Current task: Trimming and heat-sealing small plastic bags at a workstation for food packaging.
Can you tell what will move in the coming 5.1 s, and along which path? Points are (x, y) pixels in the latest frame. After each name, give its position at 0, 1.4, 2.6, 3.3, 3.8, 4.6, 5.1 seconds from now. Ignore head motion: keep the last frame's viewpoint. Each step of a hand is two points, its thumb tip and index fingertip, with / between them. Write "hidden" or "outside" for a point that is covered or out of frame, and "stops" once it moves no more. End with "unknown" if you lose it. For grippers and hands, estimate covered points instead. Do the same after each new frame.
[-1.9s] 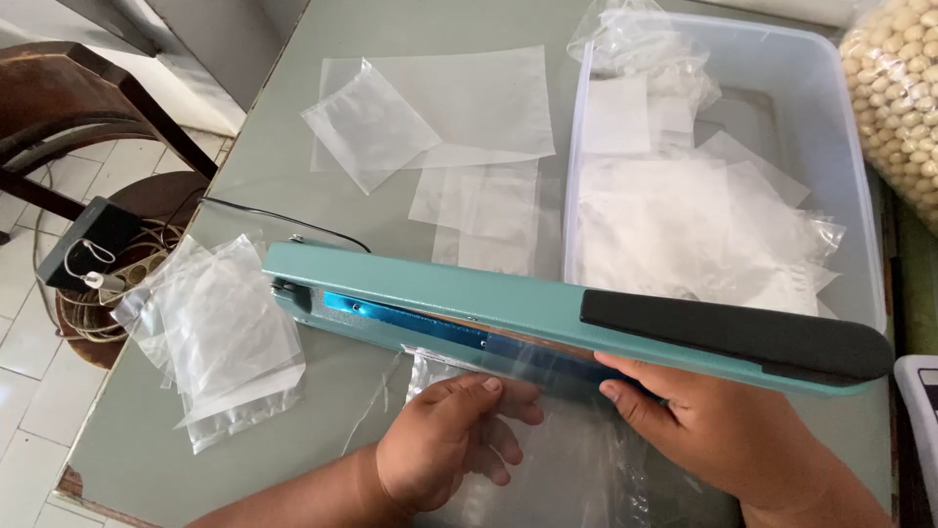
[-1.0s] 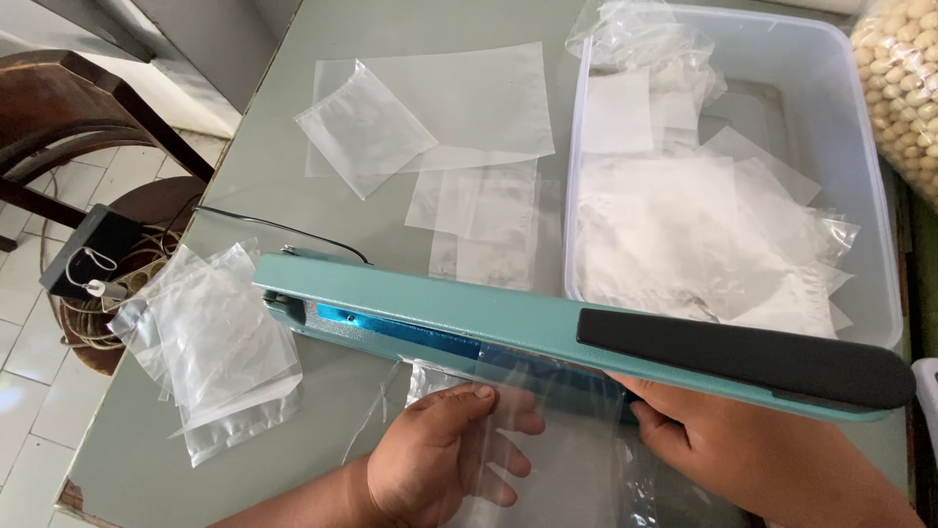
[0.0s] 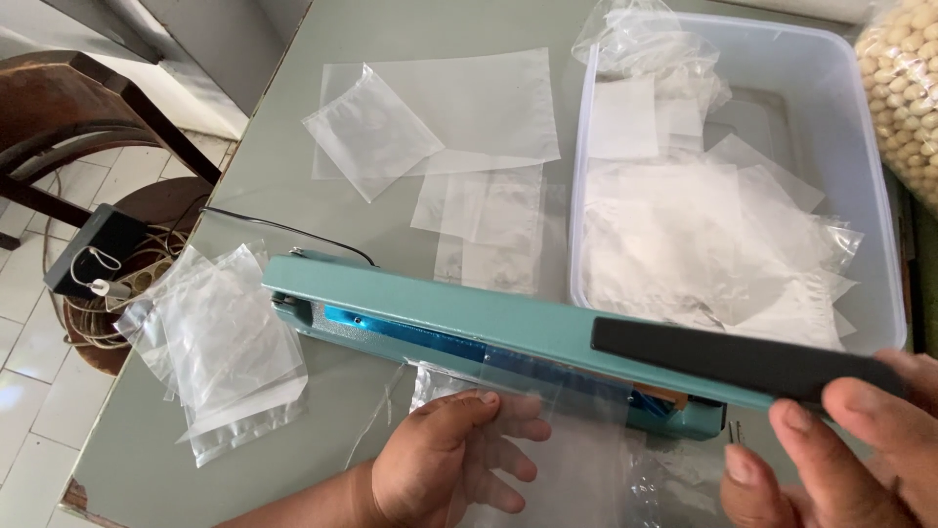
teal heat sealer with lever arm: (550, 342) (508, 338) (511, 334) (512, 336) (512, 334) (528, 337) (520, 327)
right hand: (742, 469)/(790, 406) (663, 413)/(692, 354) (656, 402)/(697, 367) (647, 400)/(715, 393) (649, 401)/(703, 382) (697, 408)/(790, 373) (765, 440)/(815, 462)

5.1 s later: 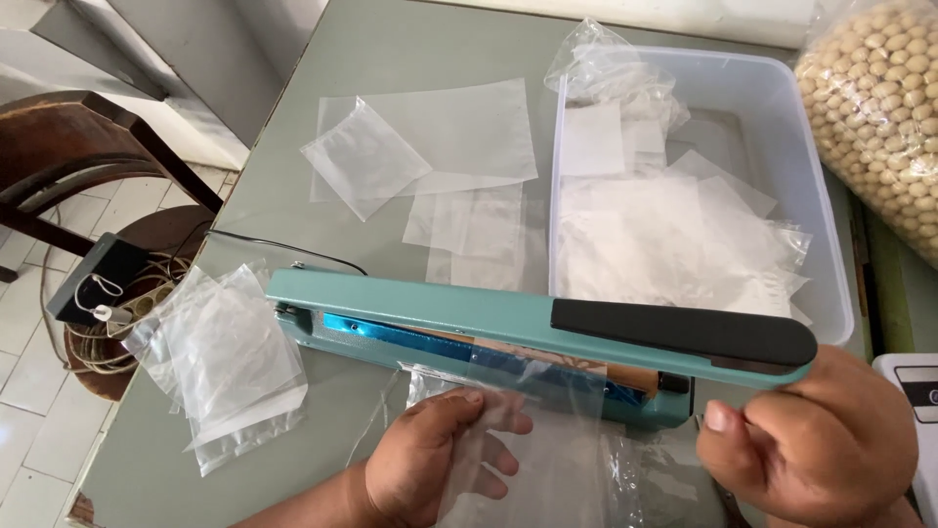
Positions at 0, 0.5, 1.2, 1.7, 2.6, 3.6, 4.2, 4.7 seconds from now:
single clear plastic bag: (528, 443) (533, 443) (534, 442) (537, 465) (481, 516) (396, 407) (360, 426) (326, 445)
green and black scissors: (730, 496) (730, 496) (730, 496) (730, 496) (730, 496) (736, 521) outside outside
left hand: (470, 392)/(520, 406) (476, 396)/(522, 409) (475, 394)/(522, 409) (498, 450)/(538, 451) outside/(530, 498) (484, 452)/(496, 438) (464, 469)/(462, 478) (438, 469)/(436, 473)
right hand: (722, 408)/(767, 426) (609, 407)/(604, 363) (608, 376)/(605, 371) (622, 464)/(595, 396) (564, 459)/(557, 477) outside outside outside/(485, 508)

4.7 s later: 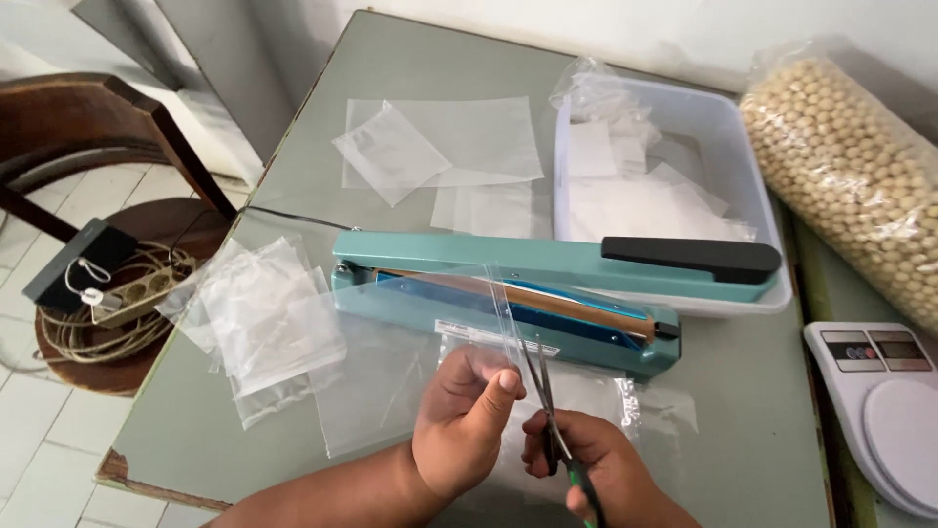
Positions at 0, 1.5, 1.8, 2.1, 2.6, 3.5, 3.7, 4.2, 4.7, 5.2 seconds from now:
single clear plastic bag: (410, 364) (424, 377) (424, 366) (424, 367) (405, 357) (421, 388) (419, 374) (422, 381) (429, 370) (431, 369)
left hand: (508, 377)/(501, 386) (520, 387)/(510, 390) (519, 385)/(510, 390) (518, 384)/(509, 389) (506, 374)/(499, 382) (518, 389)/(508, 395) (518, 388)/(507, 394) (518, 383)/(507, 396) (533, 385)/(511, 417) (531, 390)/(519, 400)
right hand: (579, 496)/(529, 428) (561, 500)/(521, 448) (568, 498)/(522, 452) (570, 491)/(512, 434) (549, 499)/(517, 451) (542, 501)/(521, 462) (542, 503)/(522, 461) (528, 502)/(524, 478) (537, 498)/(522, 462) (528, 499)/(529, 477)

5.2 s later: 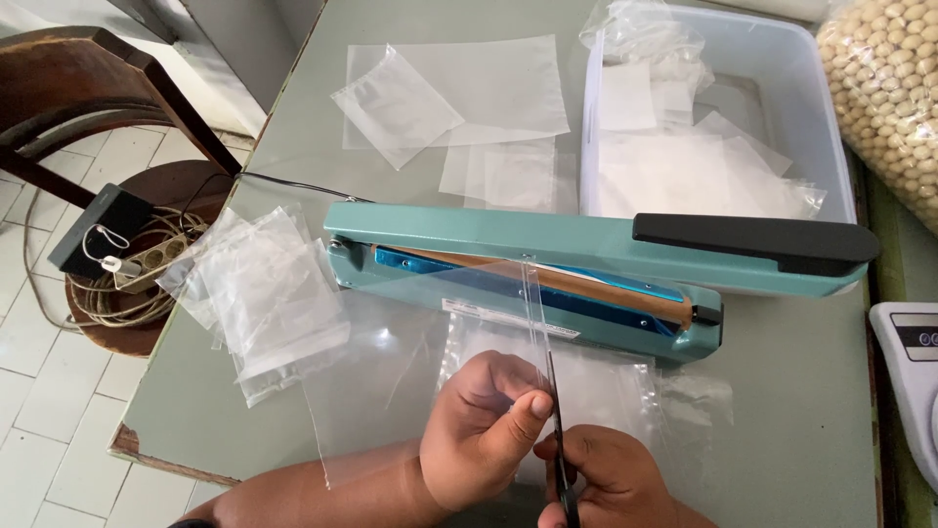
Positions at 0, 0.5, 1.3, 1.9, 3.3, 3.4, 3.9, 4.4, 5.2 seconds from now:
single clear plastic bag: (428, 370) (432, 376) (440, 376) (442, 385) (459, 386) (459, 386) (463, 389) (459, 383) (498, 390)
green and black scissors: (561, 452) (565, 451) (567, 446) (568, 444) (581, 436) (581, 436) (585, 436) (649, 409) (874, 434)
left hand: (543, 399)/(529, 408) (551, 403)/(540, 421) (554, 415)/(541, 422) (556, 419)/(547, 429) (567, 430)/(557, 434) (567, 431)/(555, 435) (573, 433)/(558, 436) (568, 427)/(556, 427) (561, 378)/(557, 400)
right hand: (539, 510)/(542, 477) (550, 513)/(537, 462) (549, 511)/(554, 488) (541, 509)/(544, 470) (542, 497)/(546, 452) (542, 499)/(548, 458) (546, 495)/(553, 458) (615, 487)/(602, 420) (786, 469)/(863, 408)

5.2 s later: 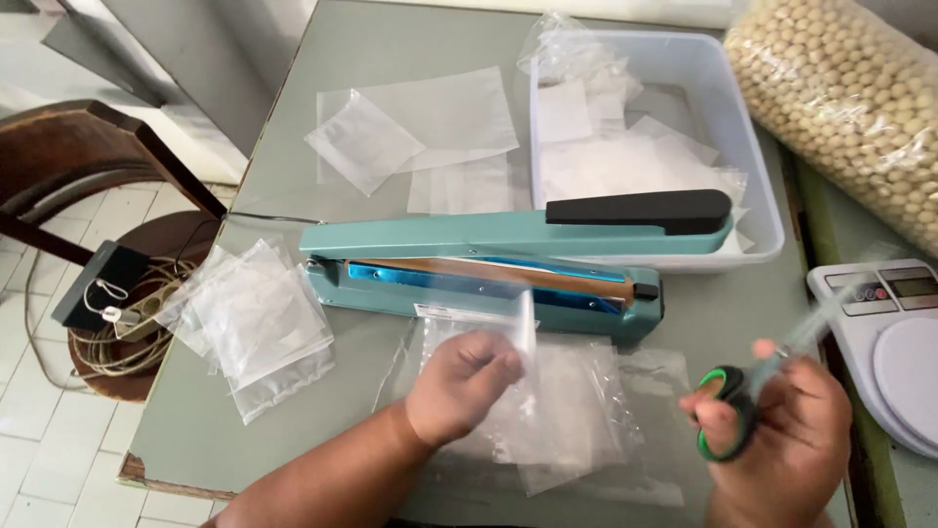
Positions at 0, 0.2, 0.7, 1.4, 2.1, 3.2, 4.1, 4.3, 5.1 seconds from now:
single clear plastic bag: (462, 374) (472, 395) (485, 416) hidden hidden hidden hidden hidden hidden
green and black scissors: (772, 365) (763, 361) (736, 437) (741, 476) stops
stack of small clear plastic bags: (554, 418) (554, 418) (554, 418) (561, 414) (544, 431) (535, 425) (541, 438) (558, 401) (581, 370)
left hand: (515, 356)/(516, 378) (498, 377)/(504, 382) (531, 387)/(535, 389) (501, 344)/(518, 328) (531, 385)/(527, 340) (530, 394)/(528, 347) (542, 405)/(522, 387) (549, 398)/(524, 352) (526, 369)/(521, 331)
right hand: (705, 405)/(767, 347) (728, 390)/(767, 359) (725, 468)/(758, 492) (617, 399)/(622, 406) (570, 494)/(555, 466) (562, 491)/(560, 439) (566, 426)/(585, 377) (602, 404)/(601, 405) (616, 397)/(625, 375)

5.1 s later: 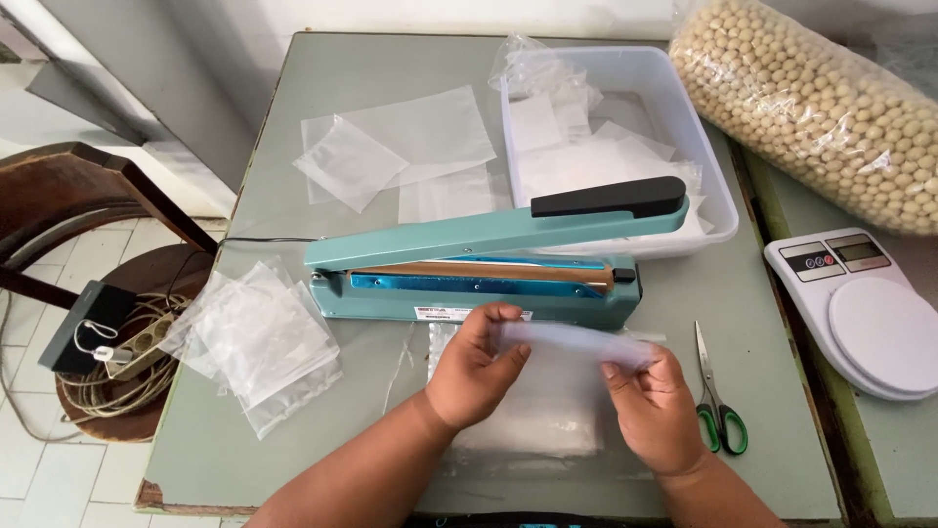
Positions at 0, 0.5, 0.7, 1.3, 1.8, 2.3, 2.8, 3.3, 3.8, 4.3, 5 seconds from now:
stack of small clear plastic bags: (575, 349) (586, 352) (585, 351) (591, 363) (595, 367) (759, 353) (737, 425) (674, 435) (628, 440) (621, 430) (610, 444)
large clear pack of plastic bags: (531, 408) (531, 408) (531, 408) (531, 408) (531, 408) (531, 408) (561, 409) (569, 432) (569, 433) (551, 426) (543, 434)
left hand: (526, 351)/(518, 318) (537, 361)/(556, 351) (535, 368)/(553, 351) (539, 361)/(548, 357) (542, 367)/(545, 374) (550, 393)/(554, 355) (544, 376)/(553, 362) (559, 399)/(568, 389) (557, 410)/(563, 378) (500, 488)/(494, 409) (500, 483)/(489, 409)
right hand: (608, 370)/(614, 351) (629, 356)/(639, 316) (643, 362)/(673, 294) (632, 375)/(652, 302) (626, 365)/(617, 366) (807, 363)/(806, 360) (777, 422)/(759, 412) (702, 418)/(684, 407) (645, 421)/(638, 424) (668, 421)/(647, 422) (635, 450)/(629, 435)

